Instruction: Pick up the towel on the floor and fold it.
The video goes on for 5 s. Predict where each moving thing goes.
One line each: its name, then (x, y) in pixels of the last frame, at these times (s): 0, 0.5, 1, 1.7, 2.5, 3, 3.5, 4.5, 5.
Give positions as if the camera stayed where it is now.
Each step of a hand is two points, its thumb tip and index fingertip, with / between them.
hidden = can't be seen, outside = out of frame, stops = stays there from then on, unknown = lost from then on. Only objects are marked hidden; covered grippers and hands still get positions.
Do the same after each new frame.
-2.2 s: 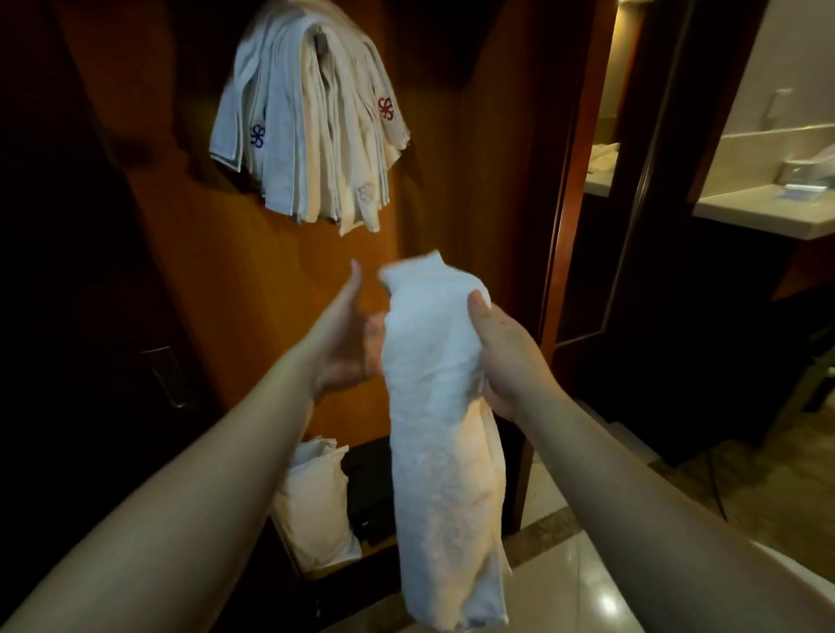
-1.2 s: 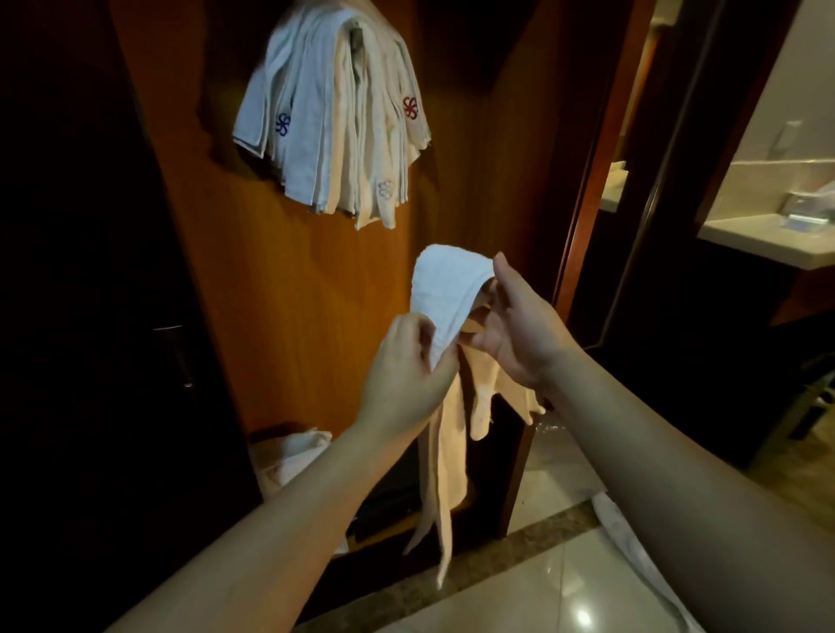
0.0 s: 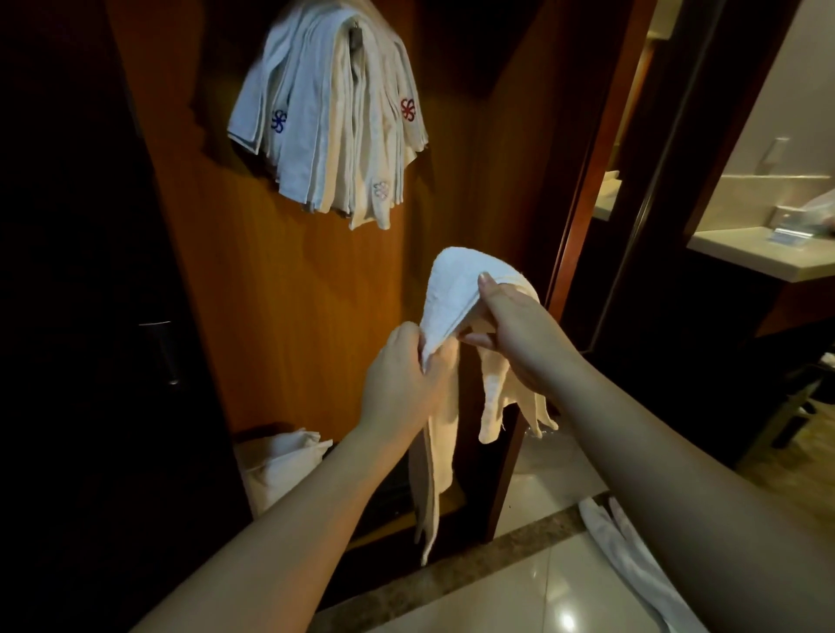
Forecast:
white towel with red flower: (454, 287) (463, 314) (470, 340) (471, 343) (456, 339) (492, 228) (497, 256) (465, 254) (451, 298)
left hand: (440, 349)/(433, 346) (463, 378)/(463, 364) (444, 303)/(426, 298) (460, 296)/(454, 316) (461, 275)/(462, 282) (469, 321)/(454, 288) (418, 326)/(420, 310) (311, 283)/(291, 253) (283, 331)/(291, 311)
right hand: (479, 272)/(467, 281) (478, 288)/(475, 308) (489, 269)/(467, 286) (509, 265)/(500, 252) (481, 287)/(456, 295) (497, 205)/(493, 222) (506, 234)/(504, 252) (571, 224)/(552, 229) (543, 268)/(530, 273)

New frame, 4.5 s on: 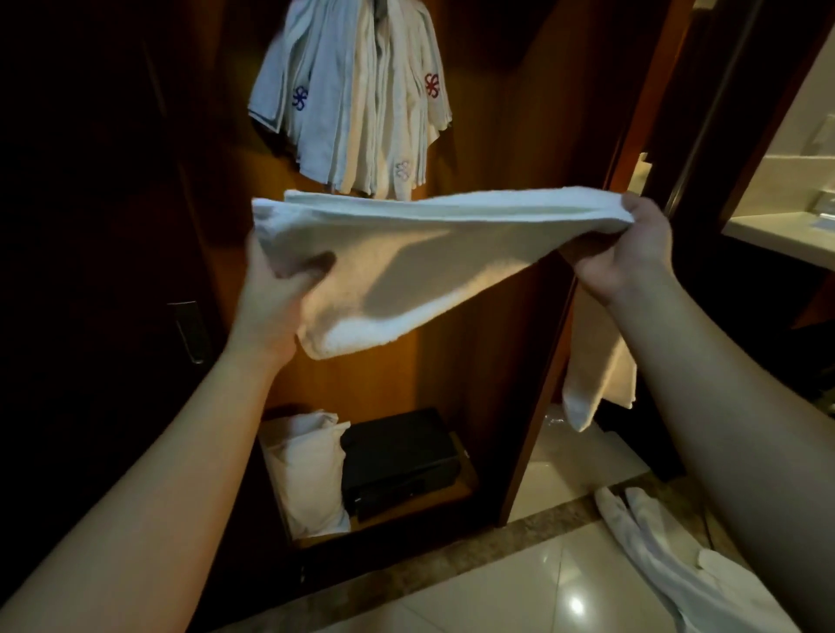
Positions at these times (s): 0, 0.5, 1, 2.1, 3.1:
white towel with red flower: (496, 235) (478, 281) (481, 291) (410, 152) (410, 4)
left hand: (338, 263)/(317, 232) (309, 312)/(317, 291) (343, 381)/(335, 357) (416, 163)/(447, 182) outside
right hand: (611, 204)/(588, 209) (576, 251)/(561, 256) (567, 248)/(549, 251) (431, 65)/(416, 109) (497, 4)/(481, 32)

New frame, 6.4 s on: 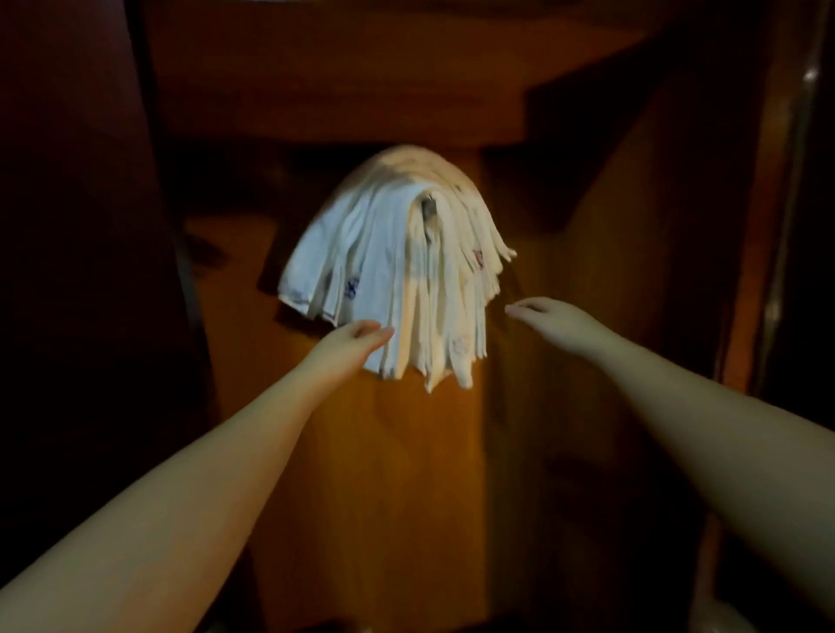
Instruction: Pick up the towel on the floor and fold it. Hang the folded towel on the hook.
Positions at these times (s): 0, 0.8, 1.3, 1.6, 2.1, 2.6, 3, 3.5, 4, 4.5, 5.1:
left hand: (393, 320)/(381, 321) outside outside outside outside outside outside outside outside outside outside
right hand: (506, 305)/(511, 306) outside outside outside outside outside outside outside outside outside outside

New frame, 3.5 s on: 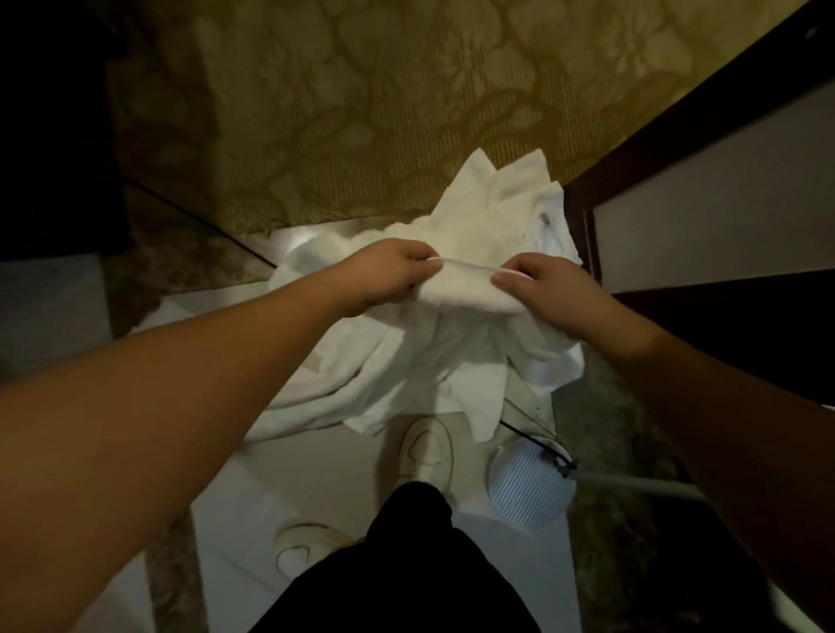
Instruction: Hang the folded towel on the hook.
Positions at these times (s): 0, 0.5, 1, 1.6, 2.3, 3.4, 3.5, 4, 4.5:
white towel with purple flower: (463, 281) (266, 400) hidden hidden hidden hidden hidden hidden hidden
left hand: (442, 258)/(445, 273) outside unknown
right hand: (496, 270)/(497, 283) (258, 479)/(245, 565) unknown

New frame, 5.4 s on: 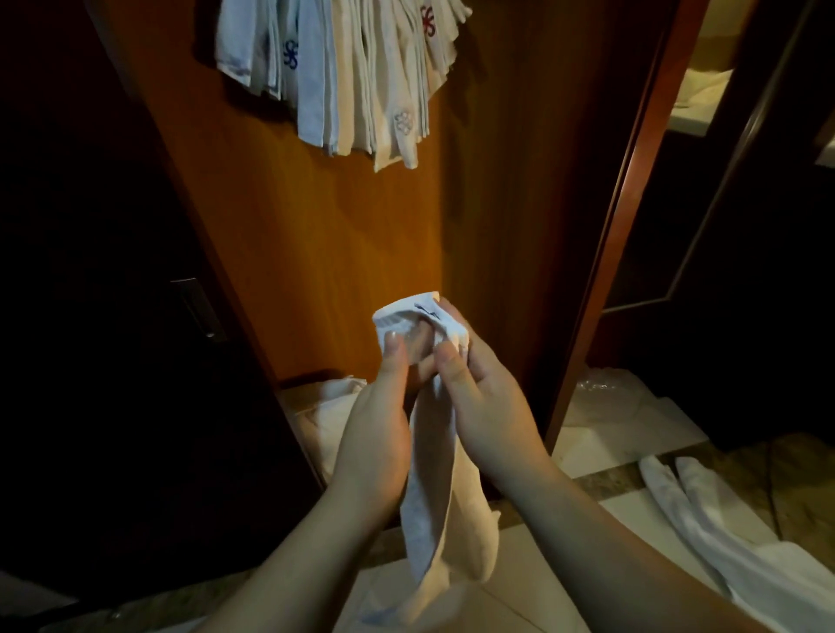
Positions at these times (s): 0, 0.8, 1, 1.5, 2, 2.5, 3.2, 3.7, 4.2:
white towel with purple flower: (441, 476) (490, 411) (492, 421) (468, 416) (462, 410) (445, 388) (466, 397) (430, 430) (449, 460)
right hand: (443, 344)/(437, 302) (544, 264)/(511, 281) (565, 266)/(525, 282) (544, 280)/(506, 291) (545, 267)/(510, 279) (571, 214)/(528, 228) (583, 212)/(522, 229) (522, 312)/(484, 312) (499, 347)/(480, 362)

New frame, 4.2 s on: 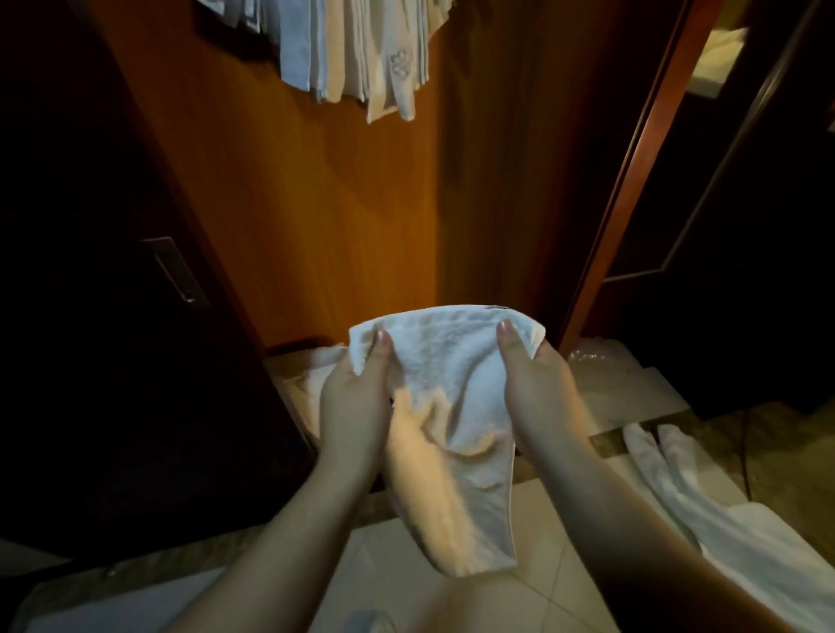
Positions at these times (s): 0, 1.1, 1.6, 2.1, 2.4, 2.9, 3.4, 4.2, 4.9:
white towel with purple flower: (450, 437) hidden hidden (465, 432) (483, 445) (447, 464) (456, 392) (422, 376) (435, 377)

